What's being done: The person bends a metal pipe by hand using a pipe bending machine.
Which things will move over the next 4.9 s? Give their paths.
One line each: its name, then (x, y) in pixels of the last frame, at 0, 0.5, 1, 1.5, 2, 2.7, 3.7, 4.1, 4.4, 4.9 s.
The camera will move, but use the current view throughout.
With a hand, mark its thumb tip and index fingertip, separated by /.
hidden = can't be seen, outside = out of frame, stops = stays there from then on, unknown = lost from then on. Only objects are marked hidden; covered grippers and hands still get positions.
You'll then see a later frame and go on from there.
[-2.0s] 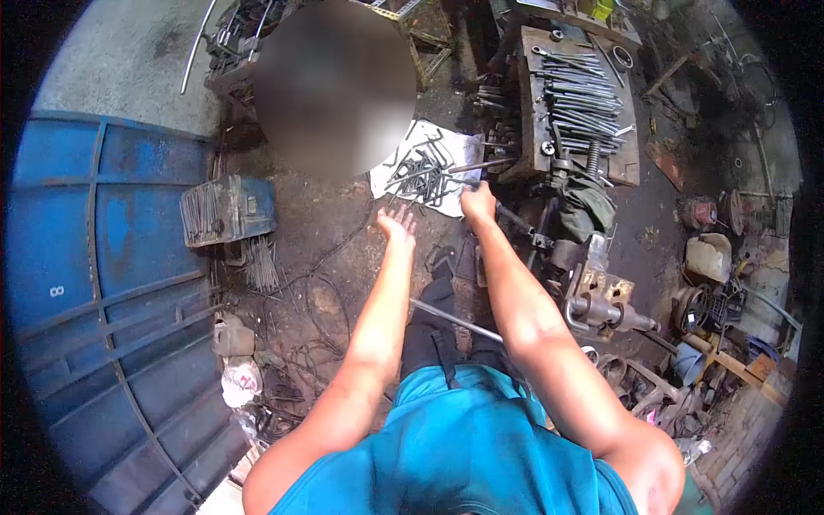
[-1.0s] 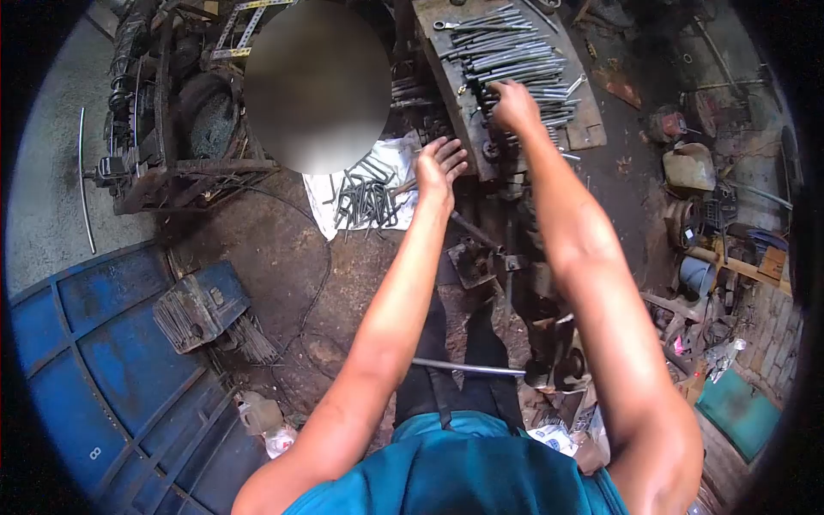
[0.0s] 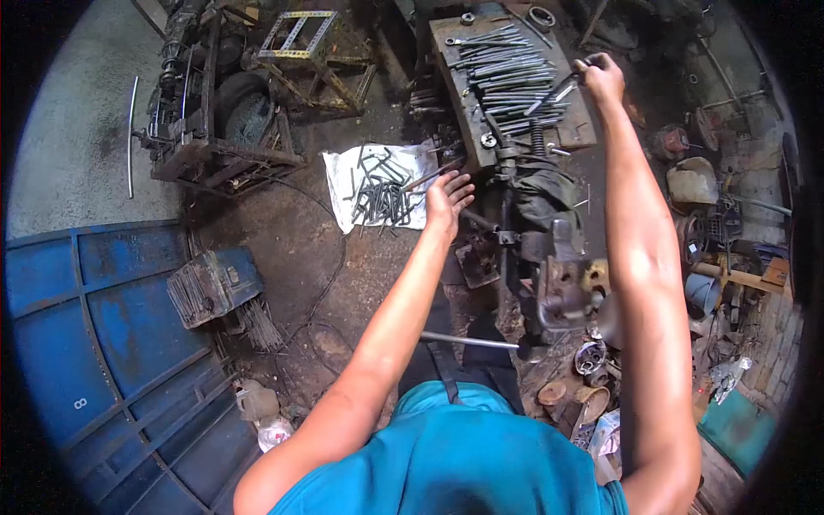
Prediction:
short steel rod: (551, 93) (623, 254) (586, 370) (572, 360) (569, 357) (576, 347) (575, 332) (572, 343) stops
long metal bender lever pipe: hidden hidden (628, 329) (594, 245) (624, 355) (724, 448) (653, 456) (656, 442) (657, 434) (655, 421)
thin metal measuring stick: hidden hidden hidden hidden hidden hidden hidden (529, 371) (539, 341) (566, 335)
left hand: (445, 176)/(457, 173) (530, 276)/(536, 248) (579, 394)/(579, 390) (567, 388)/(564, 384) (558, 384)/(558, 380) (564, 367)/(570, 366) (575, 338)/(580, 338) (553, 339)/(546, 340) (540, 348)/(541, 351) (556, 356)/(555, 352)
right hand: (575, 62)/(584, 63) (678, 214)/(675, 204) (675, 320)/(673, 318) (571, 278)/(580, 264) (598, 392)/(614, 379) (695, 424)/(699, 410) (658, 432)/(661, 423) (658, 425)/(662, 416) (656, 421)/(663, 412) (655, 414)/(667, 402)

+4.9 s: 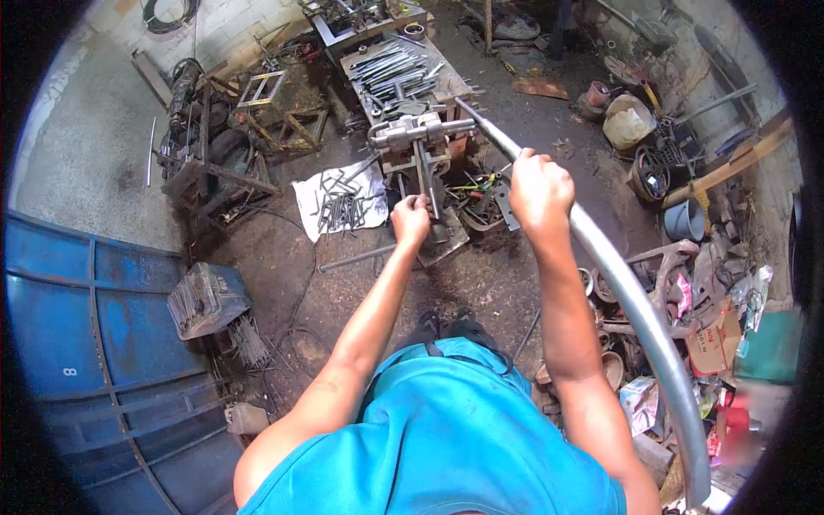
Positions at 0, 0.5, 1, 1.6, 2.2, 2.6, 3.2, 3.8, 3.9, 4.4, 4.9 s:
long metal bender lever pipe: (590, 234) (580, 231) (572, 206) stops
right hand: (529, 176)/(536, 159) (493, 176)/(493, 159) (433, 221)/(427, 217) (433, 207)/(428, 211) (434, 209)/(425, 212) (431, 208)/(431, 211) (431, 207)/(432, 212) (429, 209)/(431, 212) (429, 208)/(431, 211) stops

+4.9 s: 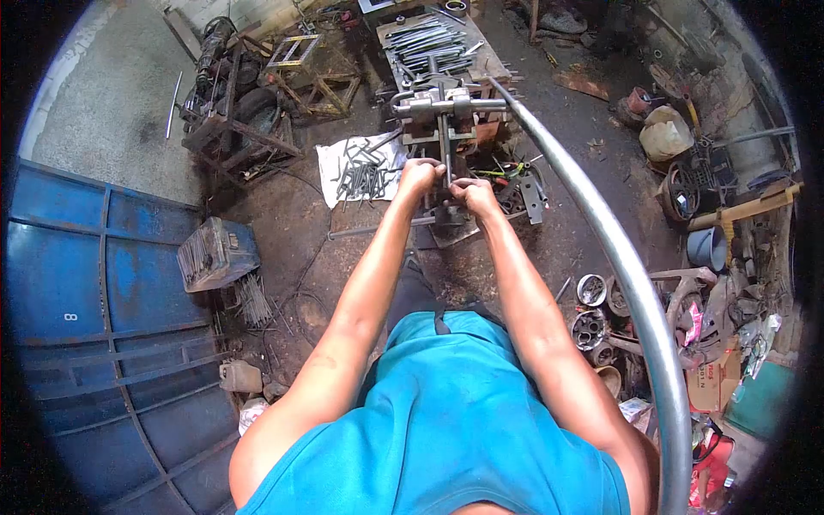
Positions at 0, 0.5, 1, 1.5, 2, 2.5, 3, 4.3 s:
thin metal measuring stick: (442, 142) (442, 140) (431, 154) (414, 167) (422, 170) (412, 173) (421, 157) (443, 147)
left hand: (441, 167)/(446, 167) (441, 167)/(446, 168) (435, 176)/(435, 180) (414, 152)/(404, 146) (429, 165)/(413, 141) (414, 168)/(403, 140) (427, 184)/(427, 181) (442, 176)/(441, 171)

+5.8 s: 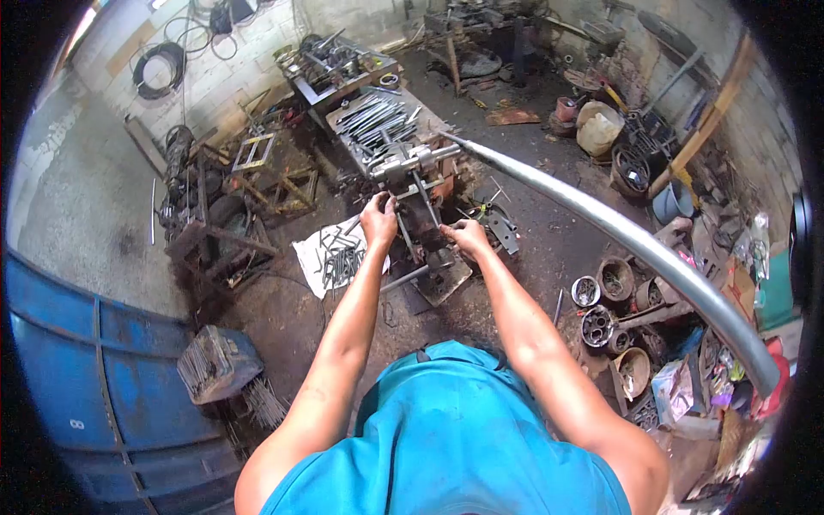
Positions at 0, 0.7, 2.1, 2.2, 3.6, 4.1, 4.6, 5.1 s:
long metal bender lever pipe: (608, 219) (608, 219) (608, 219) (608, 219) (608, 219) (608, 219) (641, 247) (649, 251)
thin metal measuring stick: (400, 225) (396, 237) (421, 197) (421, 199) (398, 228) hidden hidden hidden
left hand: (393, 198)/(386, 194) (388, 194)/(379, 207) (429, 217)/(425, 218) (429, 218)/(426, 219) (390, 198)/(381, 197) (414, 196)/(407, 184) (546, 163)/(556, 171) (538, 155)/(538, 162)
right hand: (439, 227)/(449, 235) (446, 238)/(447, 246) (449, 230)/(449, 235) (446, 230)/(445, 236) (462, 248)/(458, 254) (506, 244)/(506, 236) (668, 289)/(687, 284) (690, 315)/(691, 302)

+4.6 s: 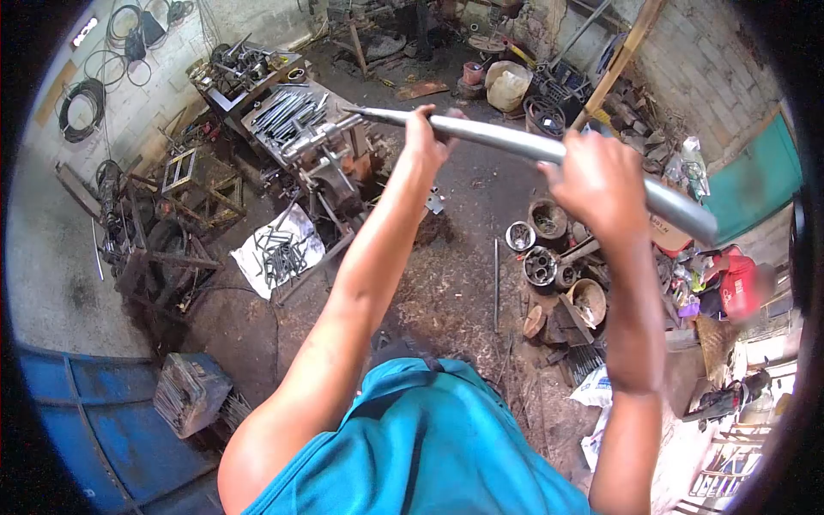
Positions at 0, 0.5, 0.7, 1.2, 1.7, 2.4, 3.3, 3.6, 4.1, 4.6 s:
long metal bender lever pipe: (521, 143) (548, 156) (548, 160) (599, 183) (576, 241) (520, 318) (493, 219) (475, 217) (458, 216) (426, 179)
left hand: (432, 106)/(445, 112) (426, 103)/(427, 108) (427, 104)/(428, 108) (436, 105)/(434, 108) (437, 124)/(440, 129) (463, 197)/(463, 201) (464, 192)/(461, 197) (463, 200)/(457, 202) (456, 205)/(451, 203) (423, 160)/(421, 167)
right hand: (555, 168)/(576, 161) (589, 187)/(587, 178) (641, 215)/(633, 198) (718, 254)/(696, 248) (678, 307)/(662, 295) (569, 358)/(566, 348) (544, 319)/(547, 296) (530, 321)/(534, 298) (507, 313)/(512, 289) (467, 254)/(471, 247)

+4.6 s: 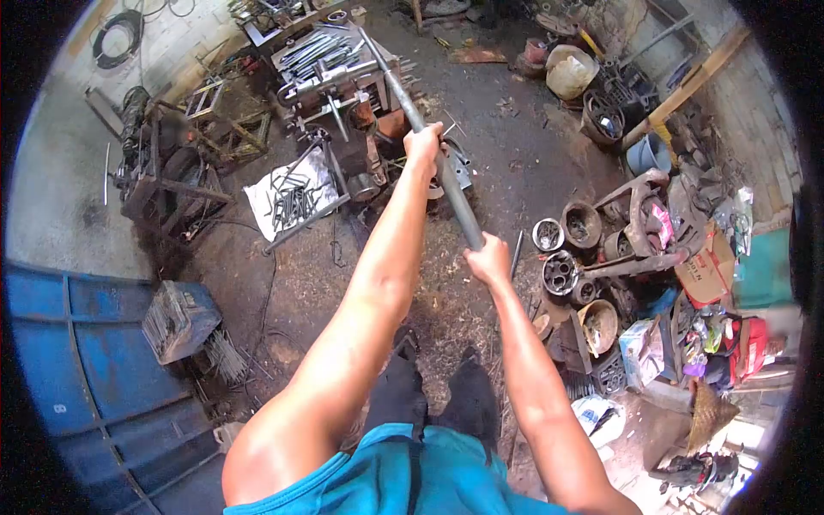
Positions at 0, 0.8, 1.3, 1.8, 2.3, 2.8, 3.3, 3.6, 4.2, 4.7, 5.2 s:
short steel rod: (339, 120) (339, 120) (339, 120) (339, 120) (339, 120) (339, 120) (339, 120) (339, 120) (339, 120) (339, 120) (317, 79)
long metal bender lever pipe: (430, 148) (435, 161) (423, 141) (410, 136) (418, 144) (410, 137) (406, 134) (404, 132) (416, 142) (457, 171) (531, 83)
left hand: (441, 125)/(438, 132) (438, 128)/(437, 134) (438, 137)/(432, 139) (431, 141)/(427, 139) (432, 142)/(431, 142) (432, 143)/(427, 145) (428, 142)/(425, 146) (427, 142)/(422, 144) (433, 135)/(420, 138) (343, 133)/(314, 119) (325, 87)/(316, 76)
right hand: (469, 250)/(477, 242) (473, 253)/(482, 238) (470, 258)/(480, 242) (454, 238)/(455, 227) (443, 225)/(448, 220) (425, 195)/(430, 188) (423, 191)/(427, 185) (421, 188)/(427, 183) (448, 234)/(456, 225) (497, 265)/(498, 218) (538, 111)/(530, 52)

